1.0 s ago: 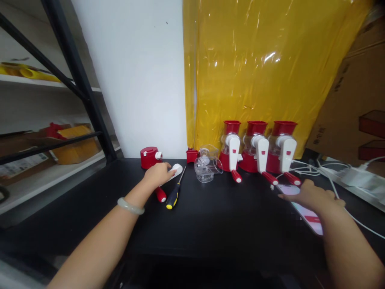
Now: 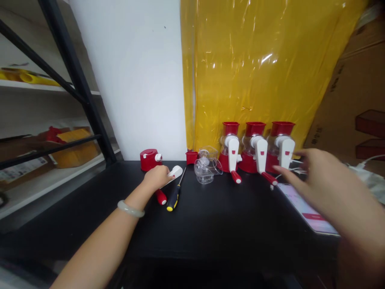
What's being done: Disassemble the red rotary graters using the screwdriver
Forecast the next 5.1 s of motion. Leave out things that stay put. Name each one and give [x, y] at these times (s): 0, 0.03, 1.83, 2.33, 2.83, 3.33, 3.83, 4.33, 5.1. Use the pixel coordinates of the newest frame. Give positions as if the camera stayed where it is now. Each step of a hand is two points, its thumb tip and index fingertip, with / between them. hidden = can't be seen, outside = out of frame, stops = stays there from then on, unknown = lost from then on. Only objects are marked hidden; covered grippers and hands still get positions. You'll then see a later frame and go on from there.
white crank handle with red grip: [169, 178] [170, 179] hidden [179, 172] [175, 168] [170, 167] [170, 165] stops
black and yellow screwdriver: [177, 189] [177, 189] [197, 190] [195, 183] [199, 182] [230, 160] [225, 169] stops
right hand: [273, 169]/[287, 161] [259, 176]/[268, 168] [201, 201]/[201, 194] [197, 189]/[199, 183] [202, 189]/[203, 184] [238, 158]/[242, 164] [232, 167]/[234, 170] stops

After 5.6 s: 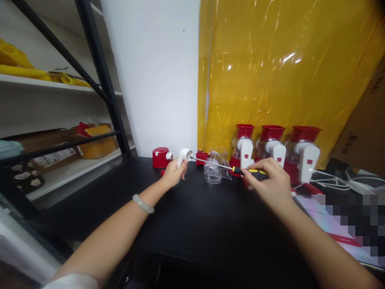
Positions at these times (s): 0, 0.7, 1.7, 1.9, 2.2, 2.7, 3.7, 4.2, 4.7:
white crank handle with red grip: [182, 161] [189, 178] [190, 174] [193, 167] [194, 169] [197, 169] [198, 166] [197, 172] [195, 176]
black and yellow screwdriver: [236, 169] [249, 168] [246, 165] [248, 158] [247, 162] [248, 164] [249, 164] [251, 163] [252, 161]
left hand: [188, 160]/[185, 167] [194, 164]/[197, 171] [198, 160]/[195, 167] [202, 149]/[199, 157] [202, 155]/[198, 163] [204, 160]/[201, 166] [205, 164]/[200, 166] [205, 159]/[203, 165] [203, 156]/[202, 167]
right hand: [244, 169]/[250, 170] [268, 156]/[268, 169] [256, 157]/[259, 159] [259, 147]/[260, 153] [264, 146]/[260, 160] [263, 150]/[263, 161] [266, 157]/[260, 165] [269, 155]/[264, 162] [274, 154]/[268, 159]

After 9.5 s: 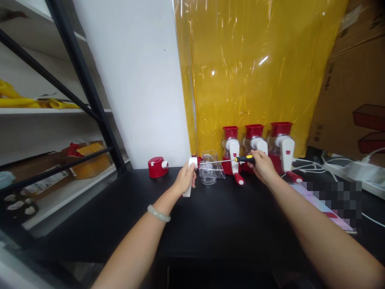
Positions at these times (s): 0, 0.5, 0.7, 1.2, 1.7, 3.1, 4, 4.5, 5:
white crank handle with red grip: [190, 177] [189, 179] [189, 180] [191, 170] [193, 170] [191, 176] [192, 179] stops
right hand: [249, 149]/[251, 156] [249, 150]/[249, 155] [248, 151]/[249, 154] [250, 148]/[248, 159] [249, 151]/[251, 154] [252, 149]/[252, 150] [255, 146]/[253, 151] [253, 147]/[256, 151] [254, 147]/[255, 147]

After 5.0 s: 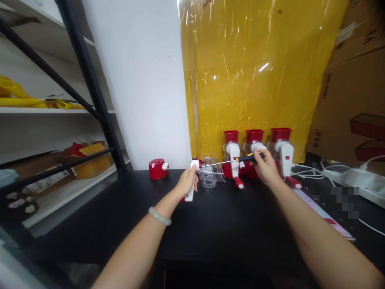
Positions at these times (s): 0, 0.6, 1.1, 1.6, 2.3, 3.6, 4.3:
right hand: [254, 152]/[255, 152] [253, 153]/[250, 155] [252, 152]/[250, 157] [250, 154]/[250, 153] [252, 152]/[250, 154] [249, 154]/[250, 162] [251, 153]/[250, 158]

